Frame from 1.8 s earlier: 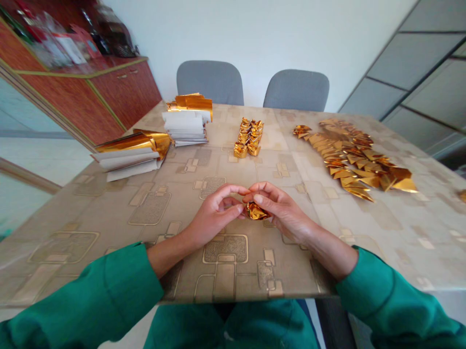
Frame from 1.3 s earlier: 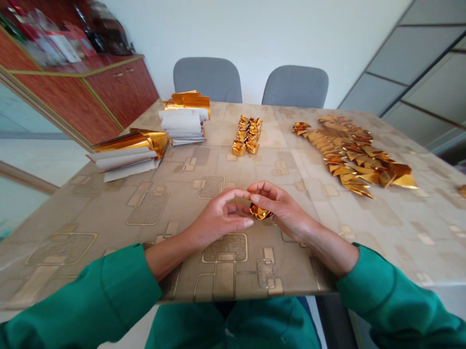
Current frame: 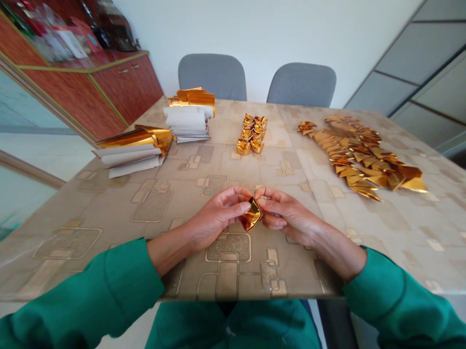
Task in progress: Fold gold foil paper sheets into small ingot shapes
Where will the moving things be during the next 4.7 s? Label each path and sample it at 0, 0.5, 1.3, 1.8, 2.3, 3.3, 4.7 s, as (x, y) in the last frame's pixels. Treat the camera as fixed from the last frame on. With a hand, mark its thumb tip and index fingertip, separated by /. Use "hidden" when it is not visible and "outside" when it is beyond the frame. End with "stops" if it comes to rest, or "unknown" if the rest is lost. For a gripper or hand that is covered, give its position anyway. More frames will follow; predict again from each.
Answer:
small gold foil ingot: (250, 214) (262, 197) (261, 202) (251, 199) stops
left hand: (254, 205)/(252, 199) (248, 209)/(247, 199) (258, 215)/(250, 209) (256, 210)/(246, 191) (254, 209)/(246, 193) (251, 204)/(246, 194) (253, 207)/(250, 194)
right hand: (258, 201)/(259, 201) (267, 193)/(268, 188) (262, 190)/(263, 197) (251, 213)/(252, 195) (252, 211)/(249, 194) (258, 203)/(264, 207) (258, 204)/(266, 208)

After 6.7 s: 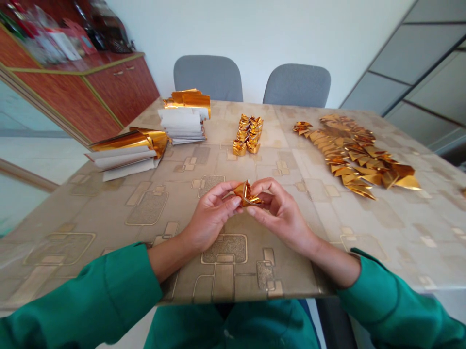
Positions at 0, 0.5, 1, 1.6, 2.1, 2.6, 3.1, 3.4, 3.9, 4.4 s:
small gold foil ingot: (246, 195) (245, 191) (249, 199) (246, 203) (244, 204) (240, 211) (240, 208) (238, 209) (248, 197) (247, 201)
left hand: (244, 199)/(241, 188) (240, 199)/(241, 178) (242, 205)/(244, 187) (243, 204)/(239, 199) (242, 204)/(240, 195) (249, 210)/(245, 202) (245, 206)/(244, 199) (245, 207)/(245, 201) (239, 202)/(244, 197) (244, 205)/(245, 196)
right hand: (247, 208)/(254, 200) (261, 188)/(256, 190) (259, 199)/(270, 218) (254, 207)/(258, 213) (252, 207)/(258, 215) (246, 213)/(251, 219) (249, 204)/(254, 215) (249, 207)/(251, 215) (257, 198)/(258, 207) (255, 200)/(262, 215)

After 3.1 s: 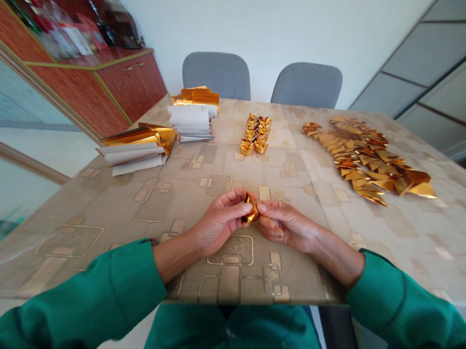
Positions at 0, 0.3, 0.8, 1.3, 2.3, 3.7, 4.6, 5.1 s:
small gold foil ingot: (250, 209) (248, 210) (258, 199) (257, 203) (250, 211) (267, 176) (259, 150) (260, 152)
left hand: (255, 207)/(253, 201) (254, 209)/(254, 202) (248, 203)/(253, 198) (253, 206)/(254, 197) (257, 209)/(249, 212) (249, 197)/(245, 189) (243, 198)/(246, 189) (207, 165)/(215, 164)
right hand: (258, 206)/(262, 217) (258, 209)/(259, 217) (267, 200)/(268, 210) (264, 202)/(271, 218) (257, 207)/(261, 220) (268, 180)/(270, 173) (263, 155)/(263, 150) (281, 173)/(278, 174)

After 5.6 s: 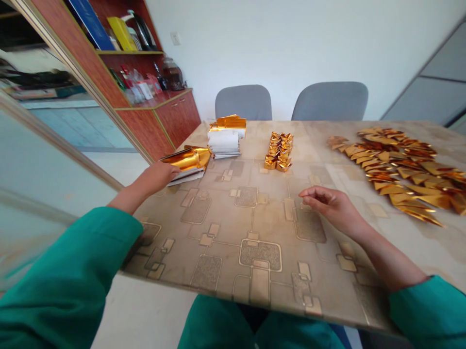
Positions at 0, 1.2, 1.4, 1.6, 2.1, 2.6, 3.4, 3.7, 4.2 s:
gold foil sheet with white back: (185, 174) (283, 208) (287, 212) (286, 209) (283, 216) (282, 211) (281, 213) (280, 213) (281, 209)
left hand: (179, 174)/(175, 180) (270, 216)/(263, 184) (282, 244)/(291, 214) (279, 231)/(287, 223) (274, 227)/(279, 216) (282, 249)/(287, 216) (283, 263)/(284, 222) (284, 261)/(285, 224) (283, 257)/(284, 224)
right hand: (302, 198)/(300, 199) (296, 206)/(298, 183) (297, 207)/(297, 185) (302, 206)/(299, 187) (300, 218)/(296, 223) (297, 211)/(303, 217) (295, 207)/(307, 215) (294, 207)/(305, 213) (294, 216)/(290, 214)

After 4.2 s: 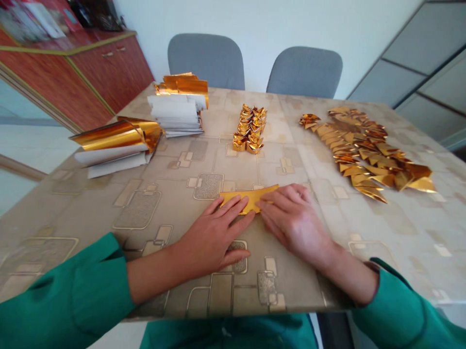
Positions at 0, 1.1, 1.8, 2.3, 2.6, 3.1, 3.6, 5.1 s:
left hand: (250, 253)/(254, 215) (218, 243)/(229, 216) (236, 248)/(242, 216) (221, 234)/(230, 216) (223, 221)/(228, 214) (227, 213)/(228, 206) (228, 201)/(224, 202) (223, 193)/(224, 190)
right hand: (263, 209)/(259, 205) (277, 227)/(272, 216) (247, 238)/(248, 219) (284, 220)/(282, 221) (279, 215)/(277, 214) (244, 211)/(249, 217) (246, 205)/(253, 214) (249, 202)/(251, 206)

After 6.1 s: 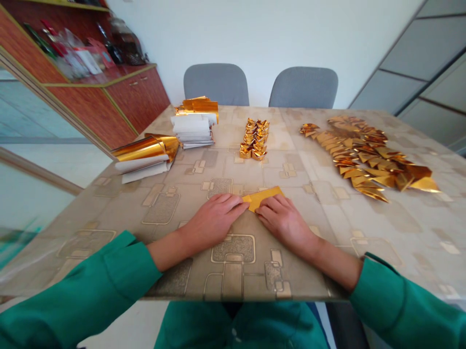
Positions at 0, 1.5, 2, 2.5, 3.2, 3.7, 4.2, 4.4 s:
gold foil sheet with white back: (260, 199) (260, 199) (260, 199) (257, 219) (250, 208) (248, 211) (248, 204) (248, 206)
left hand: (233, 216)/(249, 208) (223, 203)/(236, 197) (241, 203)/(243, 205) (239, 200)/(245, 202) (254, 198)/(258, 192) (254, 199)/(256, 191) (243, 247)/(251, 228) (246, 266)/(249, 239)
right hand: (257, 214)/(257, 215) (257, 222)/(256, 217) (275, 214)/(266, 206) (271, 224)/(266, 225) (251, 217)/(253, 220) (247, 213)/(250, 219) (247, 213)/(251, 217) (247, 213)/(251, 216)

